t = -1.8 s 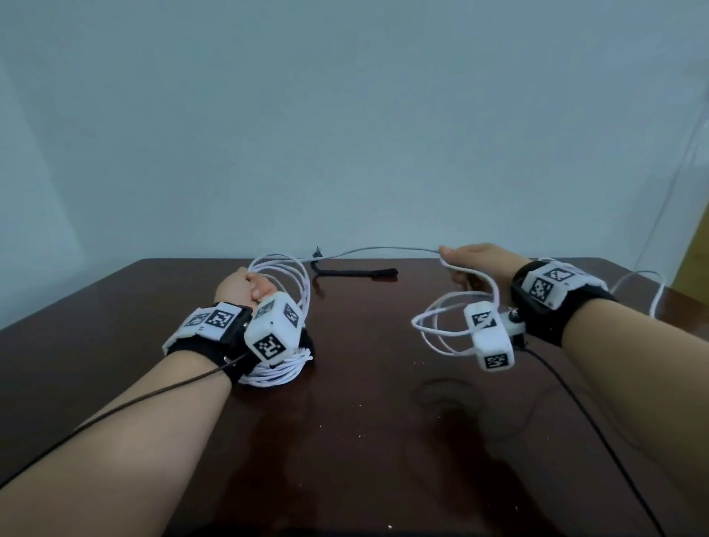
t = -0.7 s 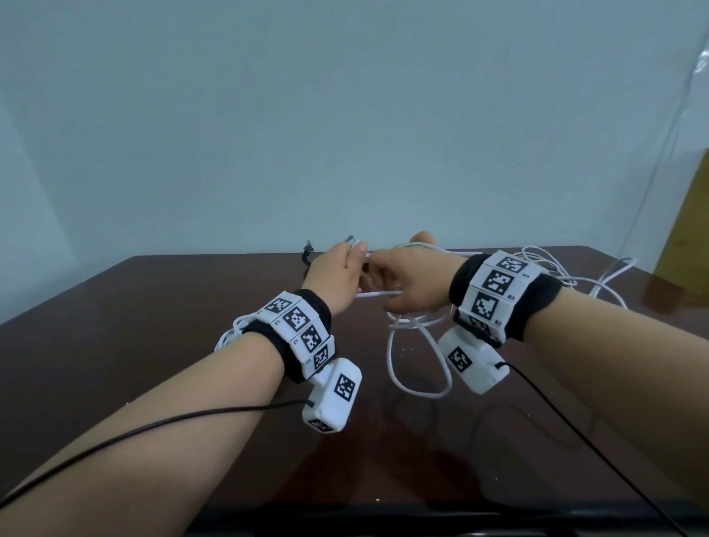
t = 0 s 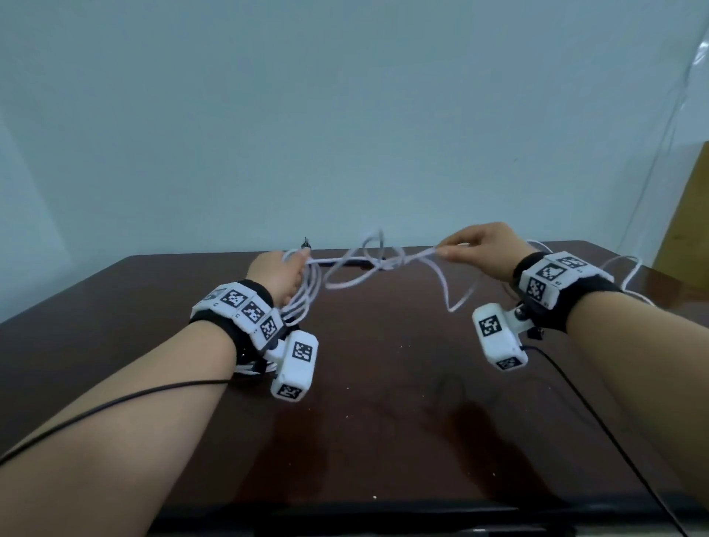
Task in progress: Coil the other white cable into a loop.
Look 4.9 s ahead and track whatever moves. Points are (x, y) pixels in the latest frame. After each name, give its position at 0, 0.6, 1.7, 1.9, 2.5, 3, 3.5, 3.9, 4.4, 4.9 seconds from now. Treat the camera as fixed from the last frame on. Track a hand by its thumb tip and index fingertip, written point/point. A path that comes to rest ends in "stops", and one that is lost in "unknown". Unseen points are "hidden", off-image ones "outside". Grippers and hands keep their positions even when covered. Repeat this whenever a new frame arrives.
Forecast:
long white cable: (315, 277) (328, 282) (288, 277) (331, 276) (381, 279) (383, 284) (376, 291) (382, 289) (344, 242) (344, 252)
left hand: (308, 250)/(307, 275) (295, 247)/(302, 269) (237, 258)/(257, 274) (287, 247)/(294, 265) (326, 219)/(325, 262) (340, 221)/(339, 248) (337, 217)/(354, 251) (330, 213)/(337, 252) (269, 193)/(277, 235) (281, 212)/(290, 246)
right hand: (432, 249)/(436, 250) (455, 256)/(457, 262) (508, 278)/(520, 263) (467, 266)/(476, 263) (400, 276)/(380, 264) (361, 271)/(374, 266) (378, 216)/(400, 235) (376, 222)/(394, 241) (432, 287)/(441, 297) (396, 273)/(411, 271)

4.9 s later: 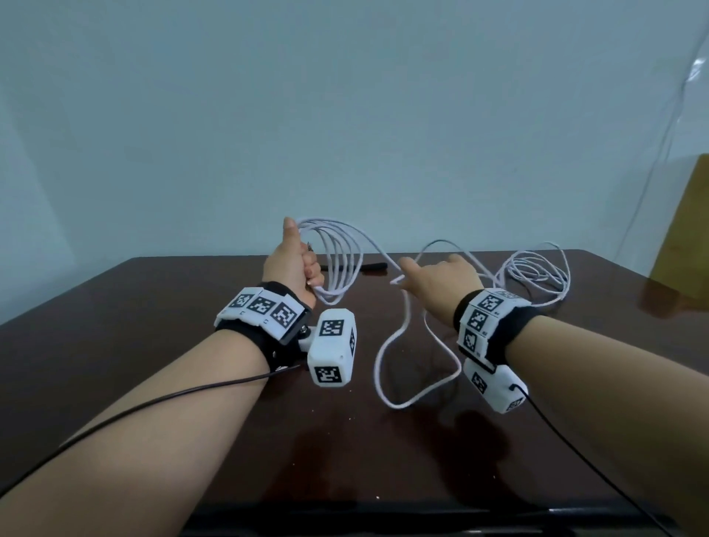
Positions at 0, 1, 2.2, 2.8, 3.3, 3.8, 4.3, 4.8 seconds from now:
long white cable: (349, 257) (364, 248) (309, 286) (377, 265) (357, 252) (356, 265) (333, 283) (365, 302)
left hand: (289, 217)/(297, 250) (375, 246)/(374, 267) (295, 256)/(298, 279) (330, 222)/(323, 257) (299, 219)/(291, 250) (307, 228)/(313, 247) (333, 236)/(334, 237) (380, 266)/(393, 281)
right hand: (400, 278)/(414, 276) (366, 294)/(374, 263) (501, 251)/(520, 272) (408, 307)/(392, 265) (415, 309)/(420, 319) (450, 286)/(454, 303) (395, 338)/(410, 322) (382, 268)/(411, 268)

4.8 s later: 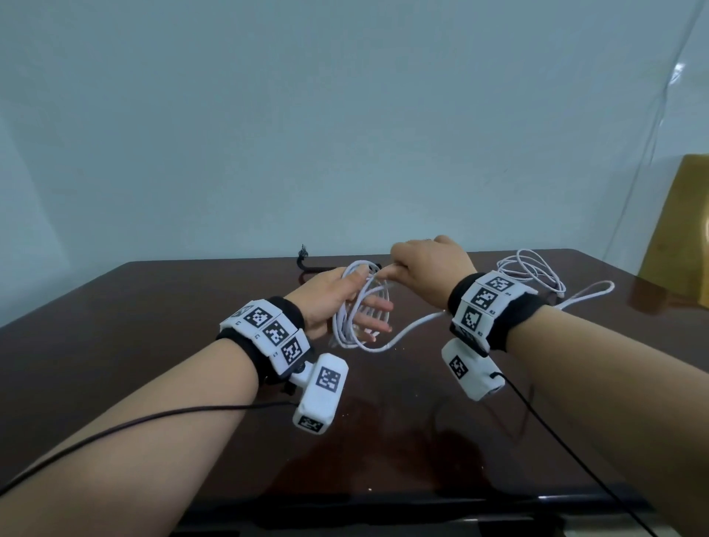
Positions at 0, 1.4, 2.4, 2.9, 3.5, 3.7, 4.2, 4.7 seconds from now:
long white cable: (357, 301) (368, 314) (339, 305) (328, 298) (336, 293) (346, 287) (364, 236) (381, 229)
left hand: (371, 266)/(384, 281) (369, 281)/(376, 293) (338, 268)/(334, 292) (313, 260)/(311, 279) (320, 250)/(320, 277) (329, 239)/(328, 267) (305, 188)/(313, 218) (331, 200)/(338, 222)
right hand: (373, 268)/(401, 267) (433, 242)/(448, 266) (384, 321)/(385, 292) (485, 338)/(480, 325) (449, 253)/(419, 240) (368, 256)/(389, 224) (439, 247)/(415, 215) (415, 229)/(428, 212)

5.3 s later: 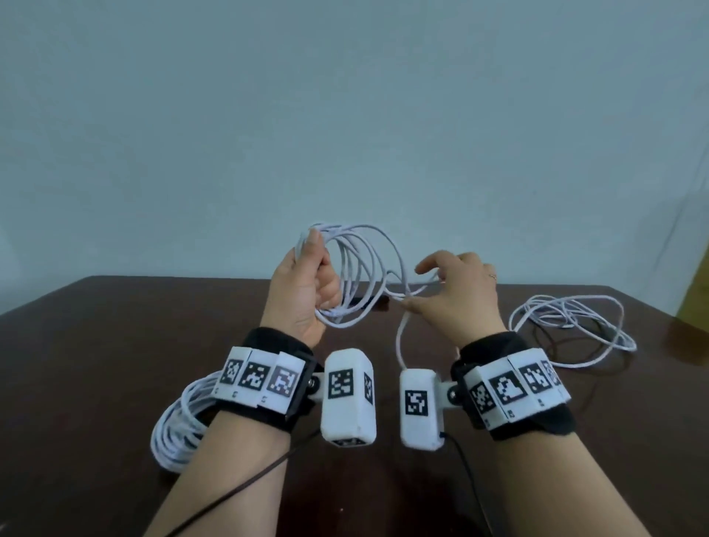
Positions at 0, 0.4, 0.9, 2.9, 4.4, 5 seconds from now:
long white cable: (363, 272) (344, 255) (308, 265) (301, 305) (363, 276) (365, 290)
left hand: (313, 229)/(319, 261) (265, 220)/(285, 243) (231, 243)/(249, 262) (245, 292)/(250, 294) (378, 282)/(376, 278) (378, 285)/(368, 305)
right hand: (403, 296)/(415, 268) (401, 299)/(409, 298) (381, 294)/(390, 314) (399, 294)/(409, 310) (374, 348)/(372, 355) (378, 325)/(400, 312)

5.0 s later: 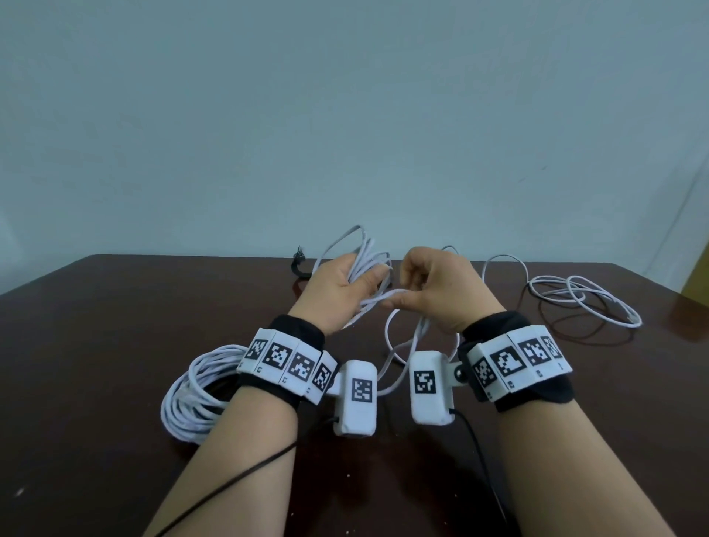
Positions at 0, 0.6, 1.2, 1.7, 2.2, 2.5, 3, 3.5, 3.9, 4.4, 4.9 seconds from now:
long white cable: (370, 266) (359, 272) (391, 301) (403, 299) (350, 263) (309, 260) (350, 270) (348, 262) (362, 268) (312, 261) (323, 267)
left hand: (383, 261)/(374, 281) (341, 242)/(345, 271) (372, 252)/(350, 292) (357, 243)/(356, 281) (285, 226)/(298, 257) (236, 239)/(248, 267) (278, 236)/(292, 263) unknown
right hand: (383, 302)/(406, 288) (360, 299)/(352, 304) (395, 254)/(385, 251) (386, 284)/(393, 286) (373, 305)/(378, 262) (431, 242)/(422, 261) (399, 254)/(384, 274) (392, 258)/(364, 260) (377, 278)/(400, 278) (416, 302)/(417, 298) (425, 279)/(413, 270)

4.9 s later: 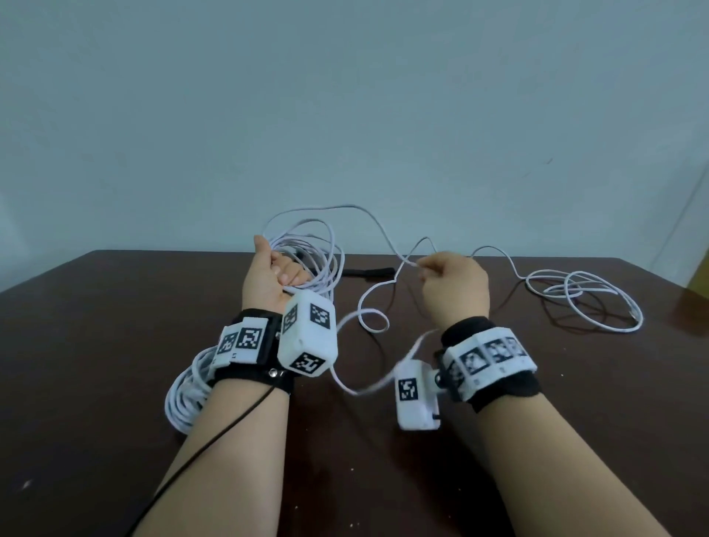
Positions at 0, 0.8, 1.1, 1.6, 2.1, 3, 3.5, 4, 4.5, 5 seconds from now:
long white cable: (326, 261) (364, 237) (356, 234) (364, 278) (348, 258) (288, 268) (360, 261) (312, 253) (351, 249) (362, 249)
left hand: (258, 235)/(272, 262) (359, 232)/(367, 238) (348, 215)/(348, 240) (368, 241)/(376, 259) (329, 223)/(335, 248) (275, 224)/(272, 253) (290, 220)/(311, 256) (242, 251)/(257, 278) (336, 224)/(351, 265) (376, 239)/(374, 273)
right hand: (429, 273)/(417, 264) (365, 294)/(362, 286) (372, 281)/(396, 245) (383, 269)/(371, 271) (363, 277)/(370, 258) (382, 288)/(369, 281) (441, 245)/(431, 247) (406, 292)/(393, 278) (382, 292)/(348, 297) (369, 297)/(386, 259)

